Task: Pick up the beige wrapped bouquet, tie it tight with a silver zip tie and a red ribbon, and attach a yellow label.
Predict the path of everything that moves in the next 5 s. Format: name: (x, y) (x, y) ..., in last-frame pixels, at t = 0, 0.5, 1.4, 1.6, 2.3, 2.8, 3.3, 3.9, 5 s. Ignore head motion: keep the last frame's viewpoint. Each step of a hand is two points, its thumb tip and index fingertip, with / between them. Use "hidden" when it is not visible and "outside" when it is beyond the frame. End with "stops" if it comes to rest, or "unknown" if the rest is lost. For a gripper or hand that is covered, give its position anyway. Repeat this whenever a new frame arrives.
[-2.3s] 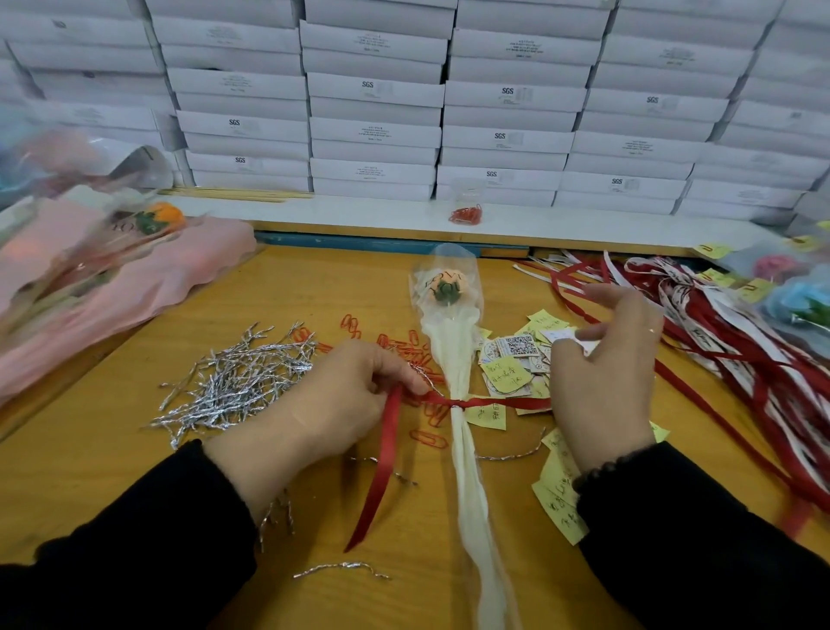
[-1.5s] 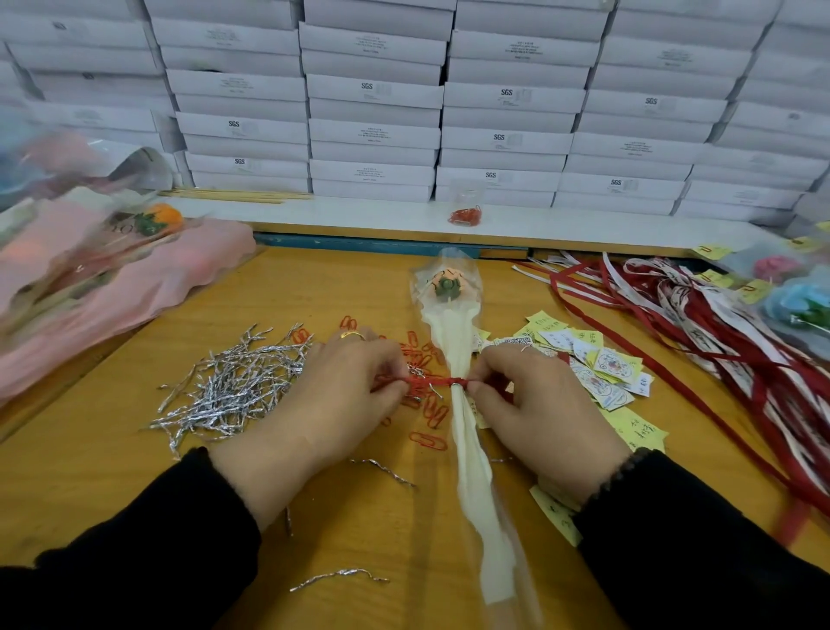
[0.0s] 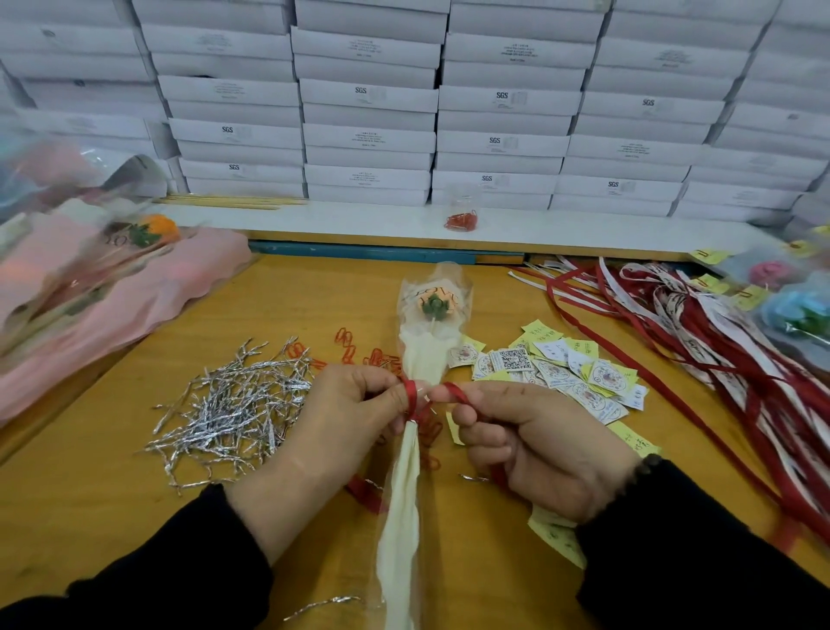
beige wrapped bouquet with peach rose: (416, 403) (420, 406) (420, 400) (418, 401) (428, 415) (425, 418) (428, 414) stops
red ribbon: (418, 395) (423, 404) (418, 393) (416, 393) (429, 422) (427, 426) (428, 419) (424, 415) (423, 410)
left hand: (435, 381)/(416, 425) (440, 408)/(433, 425) (417, 401)/(409, 415) (415, 404)/(412, 405) (427, 428)/(420, 431) (427, 426)/(422, 431) (431, 419)/(423, 421) (425, 408)/(422, 414) (423, 422)/(414, 431)
right hand: (453, 397)/(420, 402) (437, 418)/(415, 402) (428, 408)/(405, 379) (428, 409)/(400, 380) (432, 410)/(428, 420) (429, 420)/(414, 402) (430, 423)/(422, 430) (426, 416)/(425, 425) (420, 415)/(405, 404)

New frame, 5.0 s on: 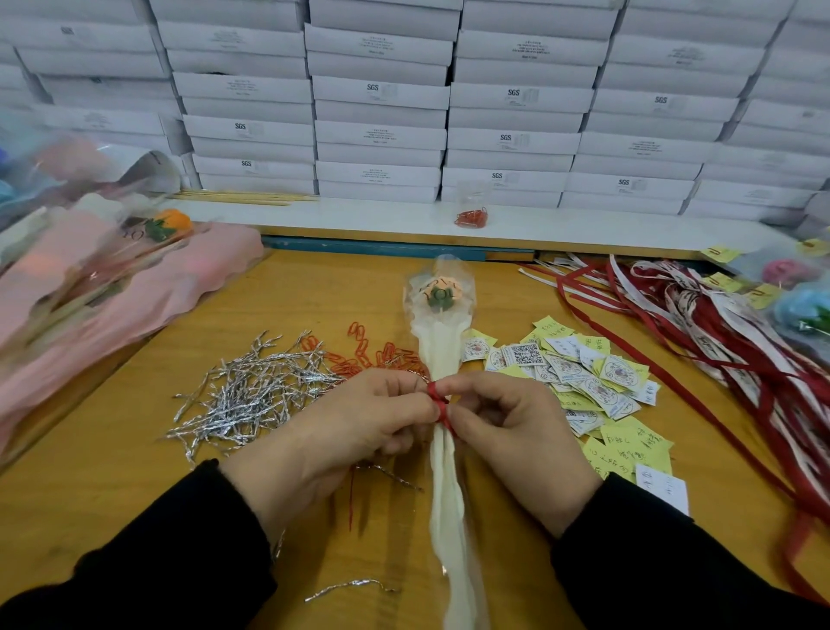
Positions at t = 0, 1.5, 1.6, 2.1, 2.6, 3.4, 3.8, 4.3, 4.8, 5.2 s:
beige wrapped bouquet with peach rose: (441, 400) (452, 390) (452, 389) (445, 394) (431, 391) (405, 432) (374, 452) (350, 457) (357, 434) (305, 480)
red ribbon: (438, 401) (451, 393) (451, 393) (447, 402) (431, 407) (352, 517) (274, 560) (223, 566) (258, 538) (160, 585)
left hand: (438, 413)/(430, 421) (398, 379)/(396, 390) (398, 378)/(396, 389) (430, 365)/(424, 370) (441, 399)/(429, 340) (414, 465)/(416, 431) (407, 396)/(419, 387) (379, 422)/(396, 394) (400, 382)/(413, 355) (382, 389)/(359, 395)
right hand: (435, 407)/(422, 394) (493, 399)/(491, 410) (494, 401)/(493, 412) (465, 397)/(462, 404) (475, 362)/(460, 380) (470, 348)/(462, 366) (424, 383)/(413, 390) (441, 383)/(445, 376) (440, 356)/(454, 368) (388, 419)/(395, 410)

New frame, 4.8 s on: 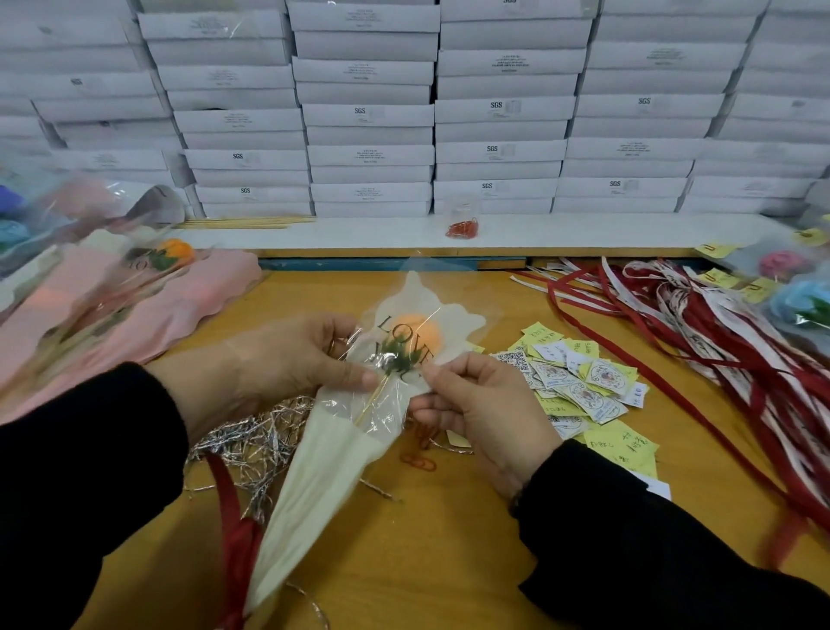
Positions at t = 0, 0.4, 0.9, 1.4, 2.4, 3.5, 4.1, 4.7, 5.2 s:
beige wrapped bouquet with peach rose: (337, 448) (284, 494) (297, 504) (312, 522) (304, 495) (301, 541) (308, 547) (315, 548) (325, 548)
red ribbon: (239, 552) (141, 599) (191, 587) (204, 606) (174, 601) hidden hidden hidden hidden
yellow label: hidden hidden hidden hidden (469, 428) (461, 429) (473, 436) (472, 335) (428, 344)
left hand: (376, 395)/(392, 368) (353, 403)/(343, 409) (377, 354)/(375, 358) (389, 361)/(385, 360) (397, 330)/(395, 338) (373, 355)/(370, 357) (384, 364)/(383, 369) (394, 375)/(391, 381) (400, 369)/(396, 374)
right hand: (418, 368)/(431, 379) (366, 432)/(372, 423) (391, 428)/(396, 427) (426, 362)/(441, 391) (317, 471)/(333, 445) (457, 429)/(450, 406) (465, 414)/(465, 409) (483, 313)/(467, 308) (443, 341)/(423, 307)

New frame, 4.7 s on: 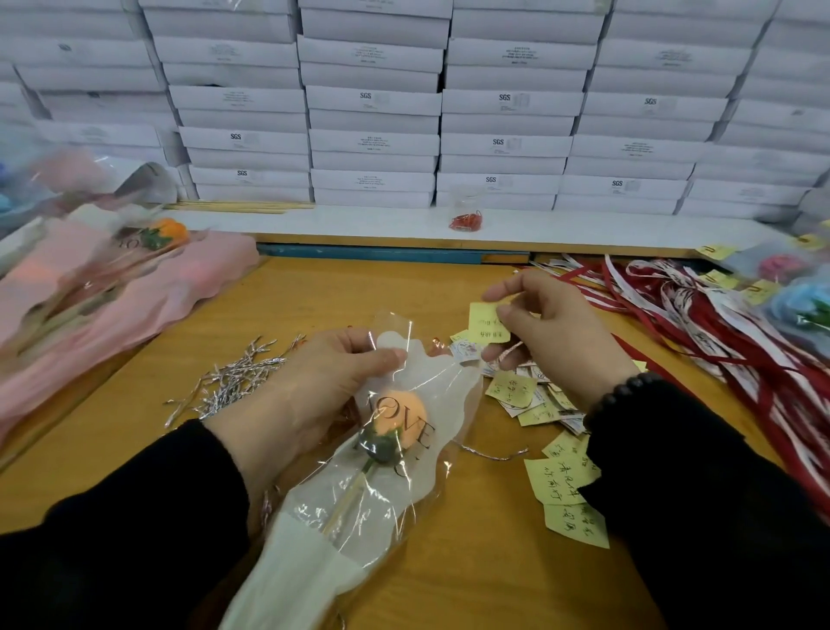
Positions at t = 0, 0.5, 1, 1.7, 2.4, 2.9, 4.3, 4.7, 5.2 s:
beige wrapped bouquet with peach rose: (322, 539) (333, 540) (339, 556) (338, 554) (346, 562) (346, 563) (334, 557) (345, 569) (351, 569)
yellow label: (489, 323) (444, 331) (435, 331) (432, 334) (419, 347) (415, 359) (396, 358) (415, 365) (418, 366)
red paper clip: hidden hidden hidden hidden hidden hidden (473, 324) (443, 328) (446, 322)
left hand: (406, 363)/(401, 369) (412, 357)/(409, 362) (415, 356)/(416, 348) (417, 351)/(417, 355) (421, 361)/(435, 354) (427, 344)/(418, 364) (403, 351)/(391, 369) (415, 356)/(413, 367) (422, 358)/(430, 371)
right hand: (499, 302)/(483, 297) (457, 329)/(439, 294) (434, 324)/(432, 313) (432, 335)/(444, 331) (423, 323)/(425, 344) (408, 331)/(418, 351) (472, 322)/(465, 312) (445, 320)/(432, 315) (443, 317)/(442, 308)

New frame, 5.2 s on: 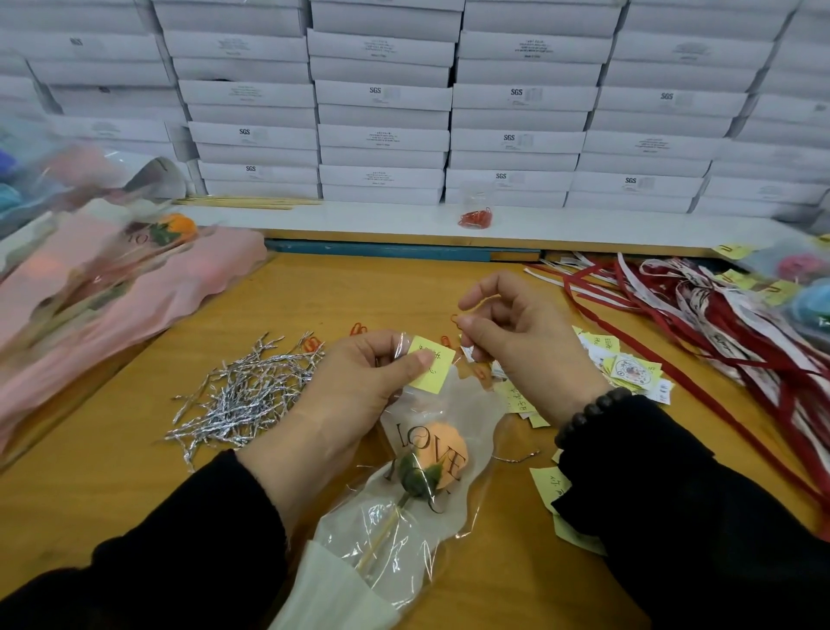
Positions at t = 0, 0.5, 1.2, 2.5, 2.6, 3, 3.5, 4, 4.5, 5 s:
beige wrapped bouquet with peach rose: (359, 572) (359, 574) (364, 580) (361, 576) (361, 576) (372, 568) (403, 514) (350, 419) (489, 288) hidden
red ribbon: hidden hidden hidden hidden hidden hidden (269, 592) (349, 514) (507, 353) hidden
yellow label: (429, 365) (433, 367) (437, 369) (433, 369) (431, 368) (445, 348) (472, 302) (320, 246) (335, 166) hidden
red paper clip: (458, 321) (452, 330) (444, 340) (437, 350) (435, 350) (449, 340) (478, 300) (322, 245) hidden hidden
left hand: (433, 357)/(441, 370) (438, 358)/(445, 366) (441, 363)/(434, 376) (440, 364)/(444, 373) (437, 363)/(438, 373) (438, 354)/(446, 374) (436, 469)/(479, 427) (347, 317)/(353, 310) (319, 260)/(328, 270) unknown
right hand: (454, 316)/(454, 306) (450, 313)/(441, 317) (440, 323)/(438, 329) (433, 332)/(430, 345) (430, 329)/(430, 352) (453, 334)/(443, 327) (500, 291)/(492, 266) (336, 433)/(395, 486) (492, 314)/(497, 324) unknown

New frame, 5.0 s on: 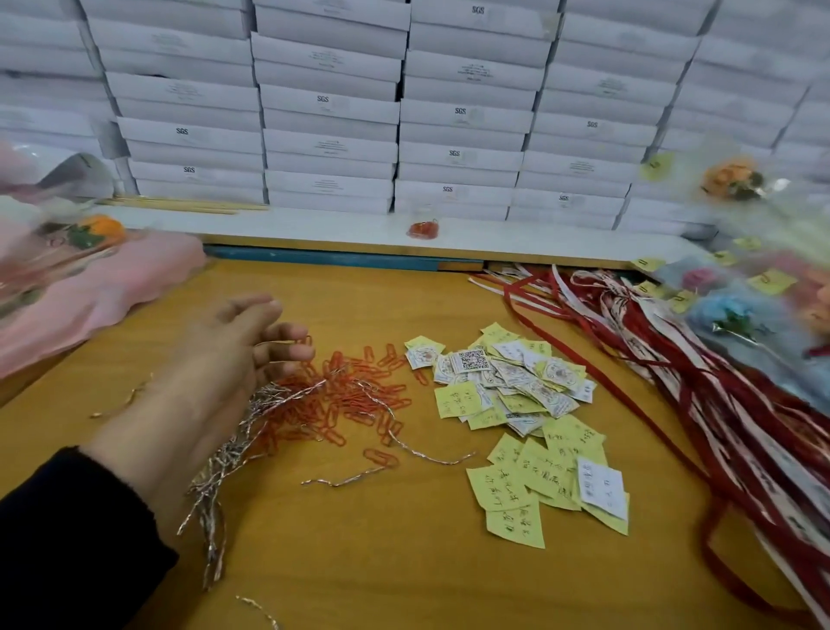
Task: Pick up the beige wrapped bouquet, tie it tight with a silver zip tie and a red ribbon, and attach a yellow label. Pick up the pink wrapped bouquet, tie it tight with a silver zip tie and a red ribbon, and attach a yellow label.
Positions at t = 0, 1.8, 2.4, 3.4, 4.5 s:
pink wrapped bouquet with pink rose: (78, 316) hidden (130, 293) (380, 385) (389, 391)

